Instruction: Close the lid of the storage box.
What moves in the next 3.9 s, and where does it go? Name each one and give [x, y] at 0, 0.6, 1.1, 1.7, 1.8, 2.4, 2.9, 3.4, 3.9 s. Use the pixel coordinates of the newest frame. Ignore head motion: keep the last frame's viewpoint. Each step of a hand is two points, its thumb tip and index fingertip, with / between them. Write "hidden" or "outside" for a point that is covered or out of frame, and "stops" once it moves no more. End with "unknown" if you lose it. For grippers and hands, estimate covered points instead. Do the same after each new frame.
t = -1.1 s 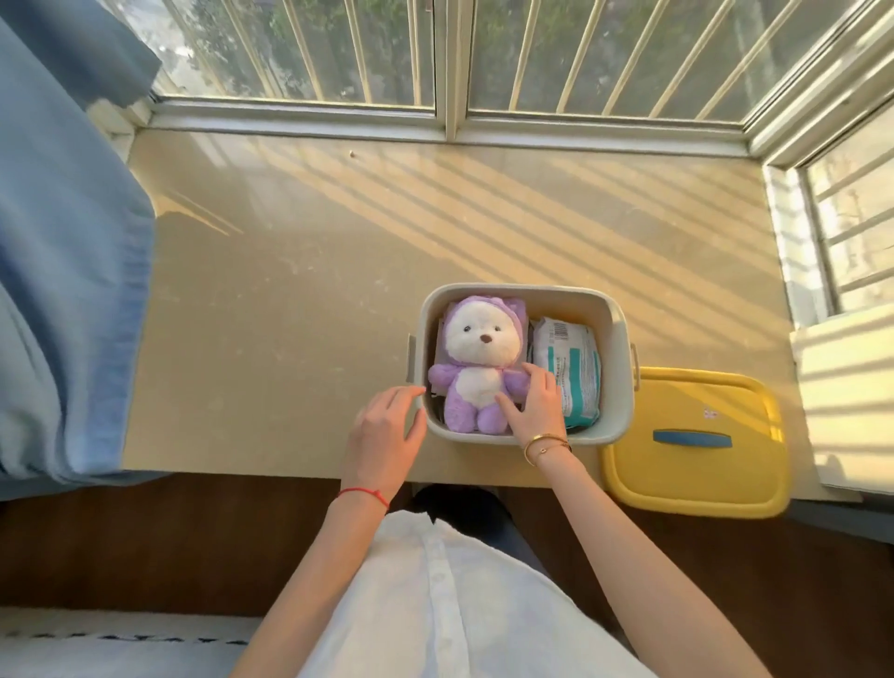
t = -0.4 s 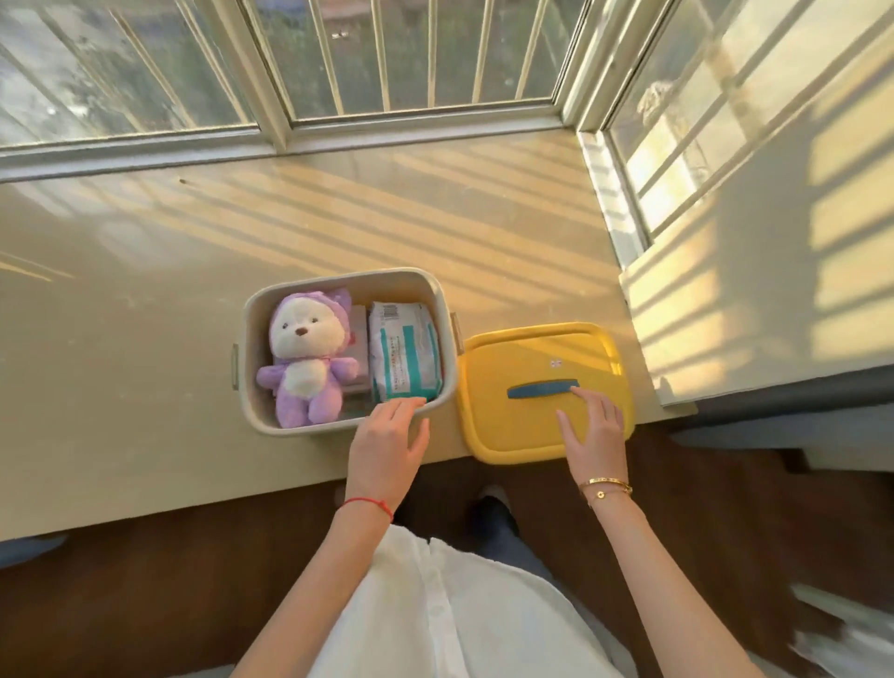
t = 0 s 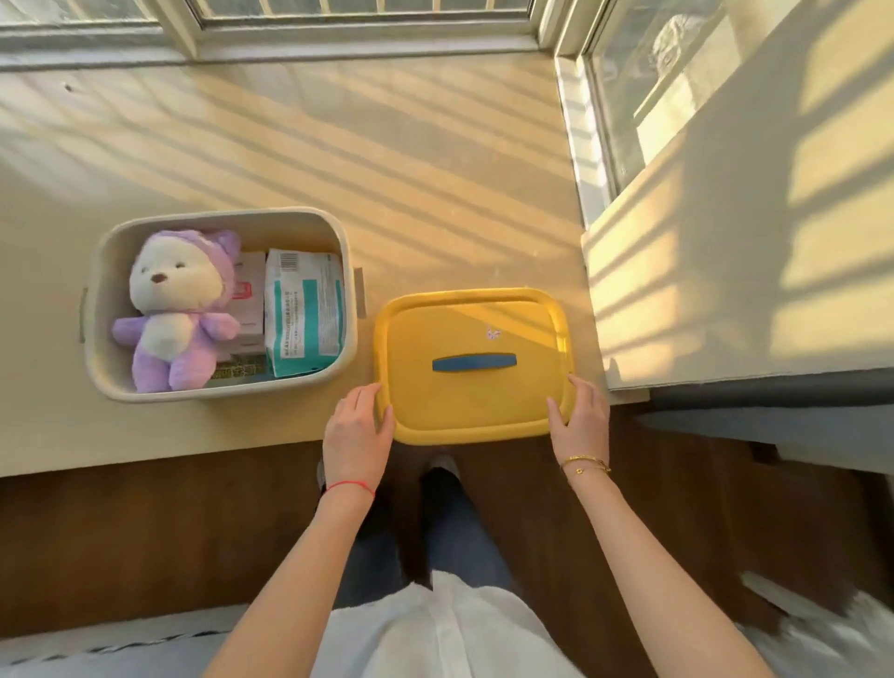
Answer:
yellow lid with blue handle: [474, 365] [474, 369] [496, 416] [363, 362] [316, 348] [192, 291] [216, 289] [227, 299] [221, 296]
left hand: [391, 410]/[380, 386] [400, 416]/[367, 388] [398, 469]/[367, 421] [222, 449]/[168, 389] [176, 438]/[115, 378] [62, 356]/[26, 308] [78, 300]/[62, 294] [101, 320]/[89, 316] [97, 319]/[76, 316]
right hand: [551, 397]/[570, 378] [541, 408]/[576, 385] [599, 471]/[614, 445] [507, 410]/[534, 361] [465, 395]/[488, 341] [306, 326]/[339, 295] [323, 297]/[356, 293] [329, 295]/[367, 287] [331, 299]/[363, 284]

